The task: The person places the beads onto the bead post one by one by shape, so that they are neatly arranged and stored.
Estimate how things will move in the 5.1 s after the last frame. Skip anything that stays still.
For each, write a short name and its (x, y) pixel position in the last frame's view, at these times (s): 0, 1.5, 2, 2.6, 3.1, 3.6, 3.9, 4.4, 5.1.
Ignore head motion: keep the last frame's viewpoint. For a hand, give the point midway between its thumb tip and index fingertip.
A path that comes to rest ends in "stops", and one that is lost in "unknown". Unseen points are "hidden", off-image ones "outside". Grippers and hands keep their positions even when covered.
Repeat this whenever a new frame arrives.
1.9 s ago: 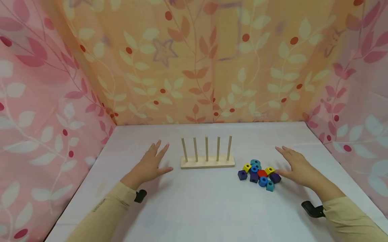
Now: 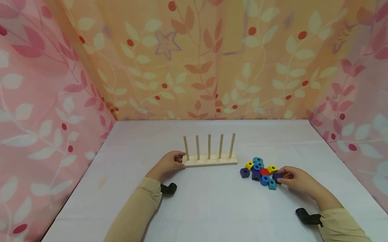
purple pentagon bead: (278, 178) (281, 178) (273, 166) (251, 141) (224, 136) (201, 135) (189, 134) (184, 136) (183, 138)
right hand: (276, 179) (280, 181) (271, 168) (249, 143) (222, 138) (200, 137) (187, 136) (182, 137) (183, 137)

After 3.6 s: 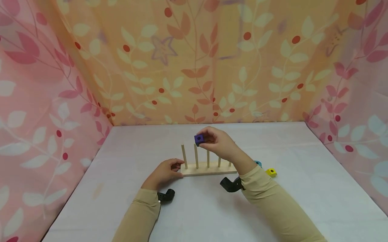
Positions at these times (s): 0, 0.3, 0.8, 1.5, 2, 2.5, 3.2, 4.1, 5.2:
purple pentagon bead: (199, 139) (187, 139) (182, 140) (181, 142) (182, 146) (183, 147) (184, 157) (186, 164) (186, 166)
right hand: (198, 141) (185, 140) (180, 141) (181, 141) (183, 145) (183, 149) (185, 157) (187, 165) (188, 165)

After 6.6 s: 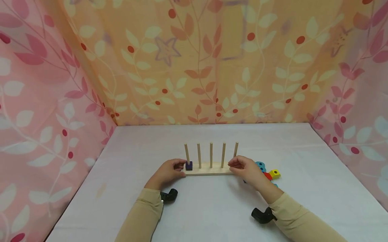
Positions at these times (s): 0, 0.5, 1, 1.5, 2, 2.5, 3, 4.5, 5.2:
purple pentagon bead: (258, 180) (258, 180) (258, 180) (258, 180) (255, 183) (255, 184) (255, 185) (208, 141) (188, 140)
right hand: (229, 168) (257, 160) (259, 173) (261, 178) (256, 184) (255, 187) (254, 187) (207, 141) (186, 140)

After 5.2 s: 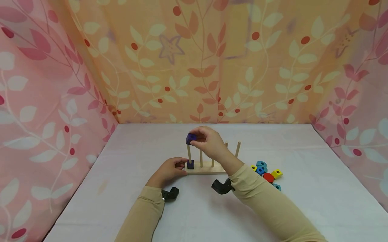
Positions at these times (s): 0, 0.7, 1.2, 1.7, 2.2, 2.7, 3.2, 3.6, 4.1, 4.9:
purple pentagon bead: (191, 139) (189, 140) (188, 142) (189, 149) (190, 159) stops
right hand: (189, 138) (187, 139) (187, 141) (190, 147) (190, 157) (191, 161) (194, 158) (199, 158) (220, 167) (248, 170)

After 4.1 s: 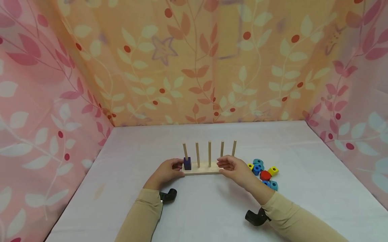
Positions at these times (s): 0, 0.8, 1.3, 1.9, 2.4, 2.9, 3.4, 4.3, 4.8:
purple pentagon bead: (245, 175) (245, 175) (240, 177) (232, 181) (229, 181) (219, 168) (200, 151) (183, 139) (183, 139)
right hand: (217, 166) (244, 169) (241, 175) (234, 183) (229, 182) (219, 168) (200, 152) (183, 139) (183, 139)

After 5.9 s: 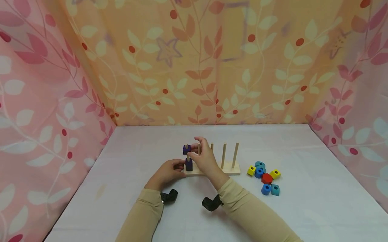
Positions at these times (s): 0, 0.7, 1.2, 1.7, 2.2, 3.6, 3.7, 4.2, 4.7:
purple pentagon bead: (187, 149) (188, 158) stops
right hand: (190, 146) (189, 158) (189, 158) (192, 155) (200, 157) (270, 163) (272, 164) (273, 174) (273, 175)

